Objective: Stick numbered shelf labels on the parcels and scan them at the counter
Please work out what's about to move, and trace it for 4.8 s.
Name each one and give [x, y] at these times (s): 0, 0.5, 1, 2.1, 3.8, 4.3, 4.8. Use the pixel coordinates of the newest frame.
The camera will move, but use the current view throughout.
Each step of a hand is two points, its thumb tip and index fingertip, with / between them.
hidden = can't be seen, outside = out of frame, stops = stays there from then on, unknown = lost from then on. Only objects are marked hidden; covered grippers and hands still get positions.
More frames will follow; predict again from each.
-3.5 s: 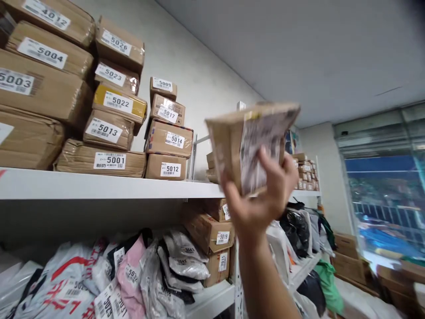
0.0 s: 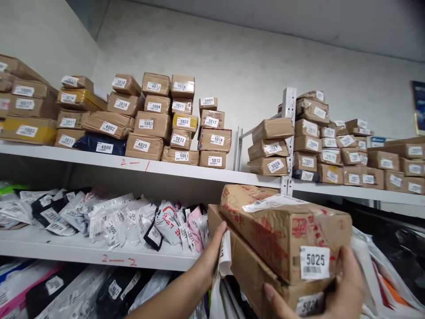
cardboard box with red print, labelled 5025: [287, 229] [214, 210] [193, 194] [197, 198] stops
plain cardboard box labelled 5024: [266, 279] [200, 245] [189, 213] [191, 219] [195, 220] stops
long white strip of numbered labels: [222, 270] [172, 251] [155, 239] [168, 240] outside outside outside
left hand: [222, 220]/[235, 230] [184, 206]/[192, 216] [180, 198]/[182, 202] [194, 207]/[198, 188] outside outside unknown
right hand: [264, 273]/[343, 245] [201, 234]/[243, 217] [182, 207]/[211, 198] [186, 219]/[212, 202] outside/[196, 318] outside outside

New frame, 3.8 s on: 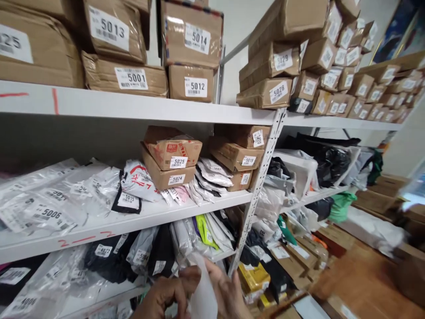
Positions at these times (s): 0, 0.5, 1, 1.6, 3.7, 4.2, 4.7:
long white strip of numbered labels: [203, 288] [220, 303] [252, 314] [255, 315] hidden [208, 203] [161, 172]
white number label 5027: hidden hidden outside [250, 286] [301, 8] [309, 4] [309, 4]
left hand: [191, 312]/[177, 318] outside/[229, 311] unknown
right hand: [230, 274]/[193, 260] [231, 292]/[227, 284] outside [256, 282]/[252, 265] outside [228, 81]/[234, 54] [189, 76]/[194, 72]

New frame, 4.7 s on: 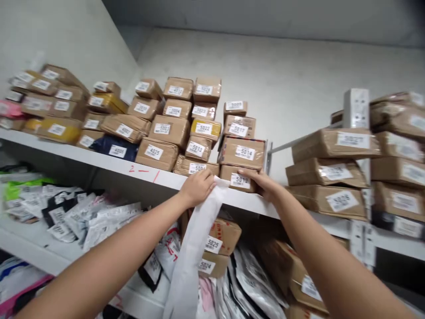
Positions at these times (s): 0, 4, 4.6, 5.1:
plain cardboard box labelled 5024: [212, 264] [200, 253] [373, 308] [328, 236]
long white strip of numbered labels: [193, 248] outside hidden outside
stack of cardboard boxes 5012, 5014, 5017, 5009: [242, 152] [234, 146] stops
left hand: [217, 183]/[212, 183] [177, 240]/[176, 265] [271, 271]/outside [280, 207]/[294, 241]

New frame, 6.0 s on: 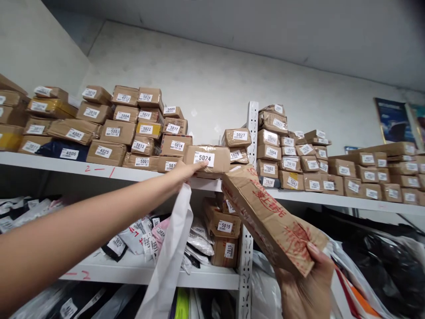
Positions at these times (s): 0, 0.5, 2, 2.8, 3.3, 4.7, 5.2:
cardboard box with red print, labelled 5025: [274, 220] hidden [206, 147] [207, 151] hidden hidden hidden
plain cardboard box labelled 5024: [207, 159] [206, 168] [195, 168] [204, 170] stops
long white strip of numbered labels: [169, 253] [187, 245] [176, 243] outside outside hidden outside
left hand: [209, 162]/[198, 162] [207, 170]/[190, 166] [199, 175]/[190, 172] [171, 251]/[169, 258] outside outside unknown

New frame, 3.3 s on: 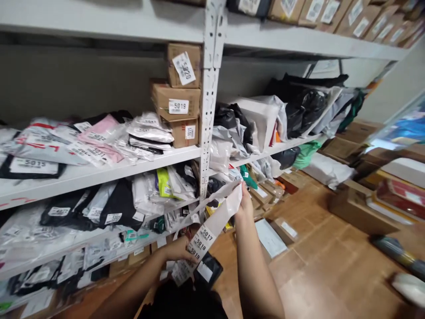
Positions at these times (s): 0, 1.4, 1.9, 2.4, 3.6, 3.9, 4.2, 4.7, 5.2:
long white strip of numbered labels: [214, 226] [220, 265] [235, 241] [246, 224] [185, 194] [188, 192] [188, 191] [185, 191] [180, 202]
left hand: [200, 265]/[198, 258] [214, 257]/[216, 264] unknown
right hand: [244, 179]/[231, 184] [227, 251]/[223, 253] unknown

